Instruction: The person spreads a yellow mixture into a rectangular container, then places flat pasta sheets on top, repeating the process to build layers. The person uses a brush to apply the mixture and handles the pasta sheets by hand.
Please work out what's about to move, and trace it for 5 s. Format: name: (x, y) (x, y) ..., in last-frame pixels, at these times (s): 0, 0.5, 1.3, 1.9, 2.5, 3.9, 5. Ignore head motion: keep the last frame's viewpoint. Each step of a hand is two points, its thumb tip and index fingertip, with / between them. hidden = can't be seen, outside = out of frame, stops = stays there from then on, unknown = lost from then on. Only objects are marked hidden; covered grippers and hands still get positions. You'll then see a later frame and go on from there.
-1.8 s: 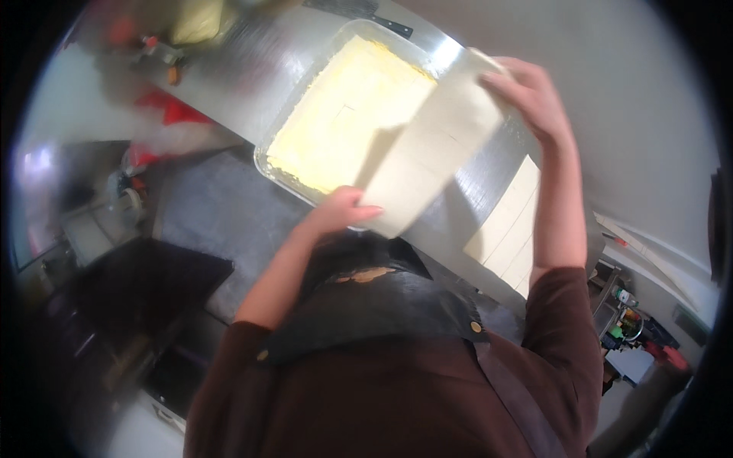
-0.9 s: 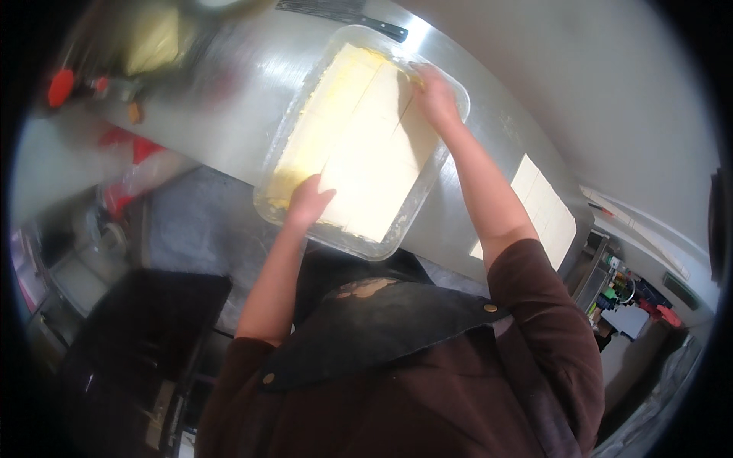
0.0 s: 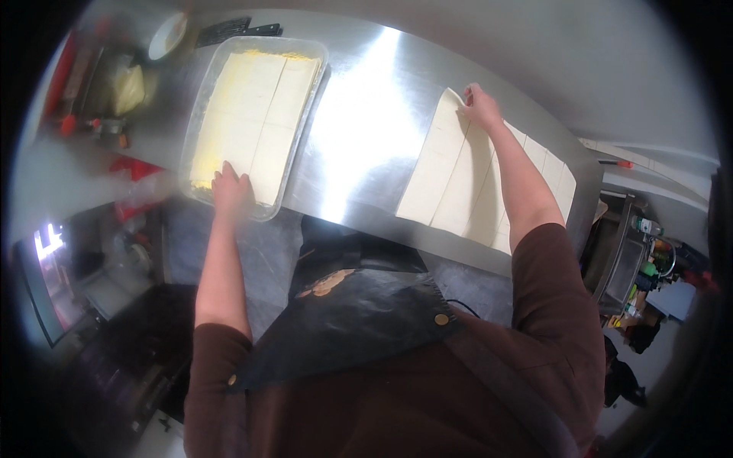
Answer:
flat pale pasta sheet: (434, 158) (422, 170) (177, 120) (210, 118) (205, 119) hidden (230, 119)
left hand: (245, 177)/(224, 163) (300, 177)/(287, 148) (219, 170)/(219, 168) (224, 167)/(219, 167) (212, 184)/(206, 170) (152, 235)/(151, 228) (188, 225)/(187, 210)
right hand: (460, 109)/(466, 100) (452, 121)/(454, 107) (238, 50)/(244, 44) (268, 58)/(264, 52) (218, 140)/(215, 139) (157, 58)/(160, 55) (258, 68)/(261, 69)

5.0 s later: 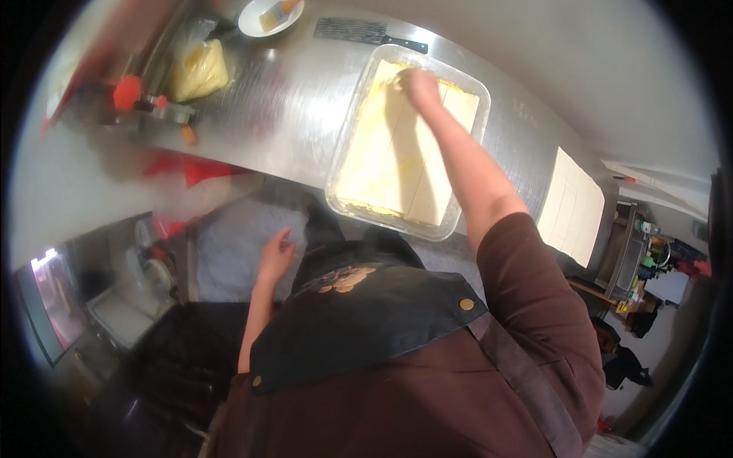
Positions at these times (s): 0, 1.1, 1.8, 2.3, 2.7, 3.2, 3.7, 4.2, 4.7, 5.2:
left hand: (292, 246)/(289, 229) (283, 238)/(282, 221) (278, 243)/(276, 227) (277, 243)/(274, 228) (267, 251)/(264, 234) (275, 237)/(271, 219) (283, 246)/(281, 227) (295, 243)/(293, 225) (346, 249)/(343, 232) (336, 261)/(330, 247)
right hand: (402, 85)/(402, 86) (448, 178)/(447, 180) (398, 152)/(393, 148) (359, 180)/(348, 188) (397, 72)/(385, 71) (415, 158)/(401, 160) (394, 151)/(382, 154) (452, 124)/(449, 127) (403, 168)/(390, 167) (399, 109)/(387, 112)

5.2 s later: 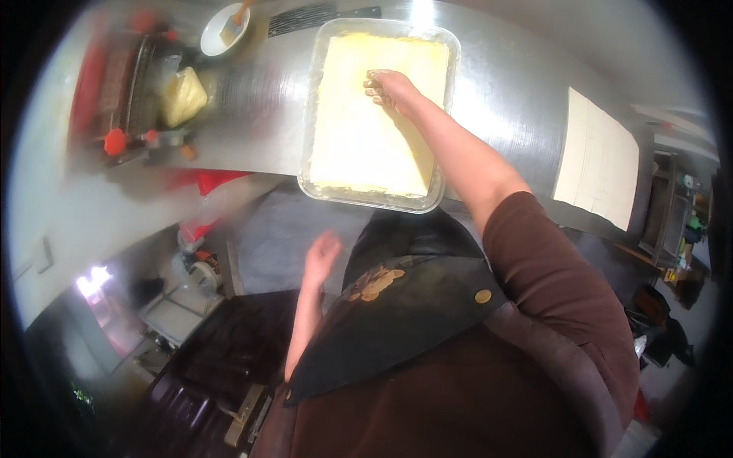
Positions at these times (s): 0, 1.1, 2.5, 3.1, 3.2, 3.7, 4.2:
clear rectangular plastic container: (379, 114) (399, 122) (419, 124) stops
flat pale pasta sheet: hidden (555, 144) (566, 146) (479, 141) (480, 141) (483, 141) (455, 125)
flat pale pasta sheet: hidden (576, 154) (576, 154) (576, 154) (576, 154) (559, 154) (556, 152)
left hand: (336, 244)/(331, 230) (385, 208)/(381, 202) (519, 214)/(516, 199) (464, 185)/(447, 175) (466, 185)/(448, 174) (469, 201)/(447, 174) (463, 203)/(443, 171)
right hand: (368, 79)/(358, 85) (552, 118)/(548, 113) (596, 111)/(581, 93) (487, 74)/(480, 64) (488, 74)/(481, 64) (564, 90)/(559, 80) (568, 98)/(572, 92)

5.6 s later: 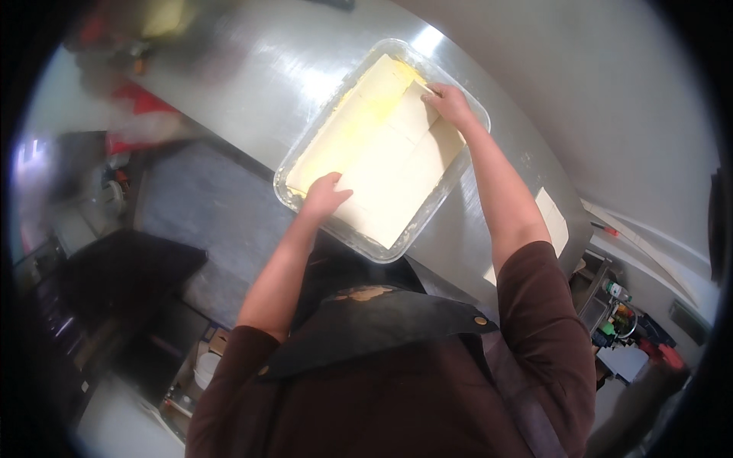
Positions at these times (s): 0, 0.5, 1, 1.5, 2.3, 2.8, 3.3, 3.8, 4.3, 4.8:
clear rectangular plastic container: (381, 150) (381, 150) (381, 150) (381, 150) (381, 150) (381, 150) (381, 150) (367, 139) (360, 138) (356, 131)
flat pale pasta sheet: (385, 158) (388, 159) (385, 146) (356, 146) stops
flat pale pasta sheet: (543, 204) (543, 204) (509, 238) (510, 241) (476, 219) (338, 122) (338, 121) (308, 118) stops
left hand: (350, 193)/(344, 181) (347, 193)/(338, 176) (342, 209)/(324, 176) (305, 189)/(290, 165) (384, 232)/(387, 218) (307, 167)/(302, 162) (304, 169)/(296, 156) (264, 166)/(256, 141) (261, 156)/(261, 151) (254, 161)/(252, 149)
right hand: (423, 97)/(425, 91) (438, 100)/(436, 87) (540, 189)/(540, 178) (539, 201)/(542, 199) (563, 190)/(559, 163) (394, 69)/(393, 59) (394, 66)/(390, 53) (437, 169)/(445, 162) (415, 172)/(423, 170) (421, 167)/(429, 153)

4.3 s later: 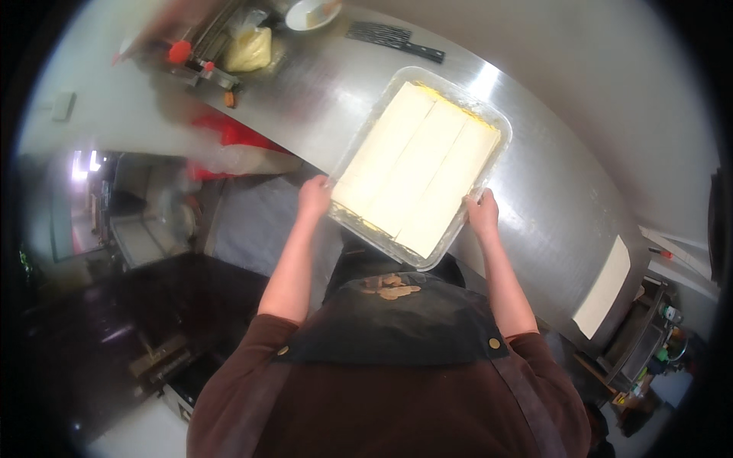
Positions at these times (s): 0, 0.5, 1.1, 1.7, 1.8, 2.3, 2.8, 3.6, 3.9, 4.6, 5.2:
clear rectangular plastic container: (417, 168) (412, 161) (401, 162) stops
left hand: (328, 185)/(328, 180) (322, 188)/(320, 178) (315, 303)/(295, 294) (315, 310)/(302, 302) (312, 305)/(300, 295) (309, 292)/(298, 279) (319, 300)/(309, 288) (316, 292)/(309, 279) (315, 296)/(308, 283) (321, 317)/(311, 307) (326, 295)/(316, 282)
right hand: (469, 198)/(476, 196) (473, 192)/(480, 179) (314, 59)/(316, 59) (336, 36)/(336, 37) (357, 48)/(354, 49) (366, 127)/(368, 128) (411, 175)/(405, 174) (448, 166)/(448, 164) (403, 200)/(392, 209) (415, 66)/(403, 64) (452, 115)/(443, 116)

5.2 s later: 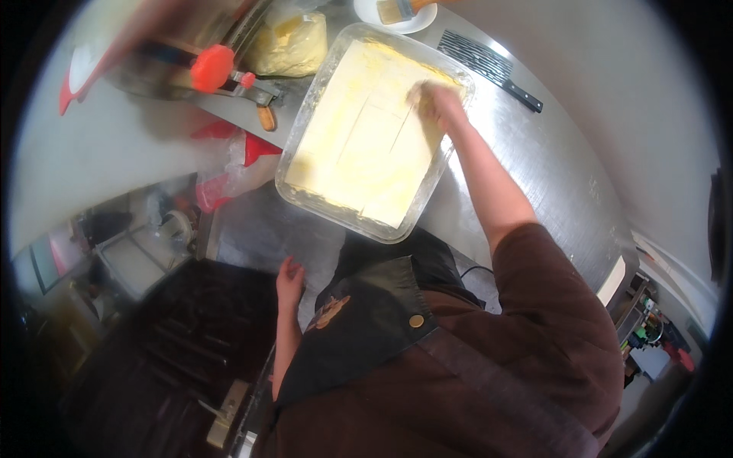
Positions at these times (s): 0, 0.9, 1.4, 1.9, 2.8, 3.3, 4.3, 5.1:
clear rectangular plastic container: (373, 133) (375, 129) (394, 144) (516, 215) (554, 236) stops
flat pale pasta sheet: (612, 281) (612, 281) (612, 281) (612, 281) (598, 282) (644, 290) (573, 253) (589, 271)
left hand: (302, 270)/(292, 257) (292, 171)/(276, 159) (312, 202)/(314, 174) (426, 246)/(430, 216) (467, 252)/(459, 231) (525, 251)/(528, 223) (523, 274)/(517, 271) (528, 290)/(525, 282)
right hand: (428, 87)/(418, 88) (372, 190)/(367, 178) (408, 237)/(409, 232) (486, 286)/(490, 280) (578, 301)/(573, 306) (652, 306)/(655, 298) (587, 198)/(584, 193) (579, 312)/(579, 313)

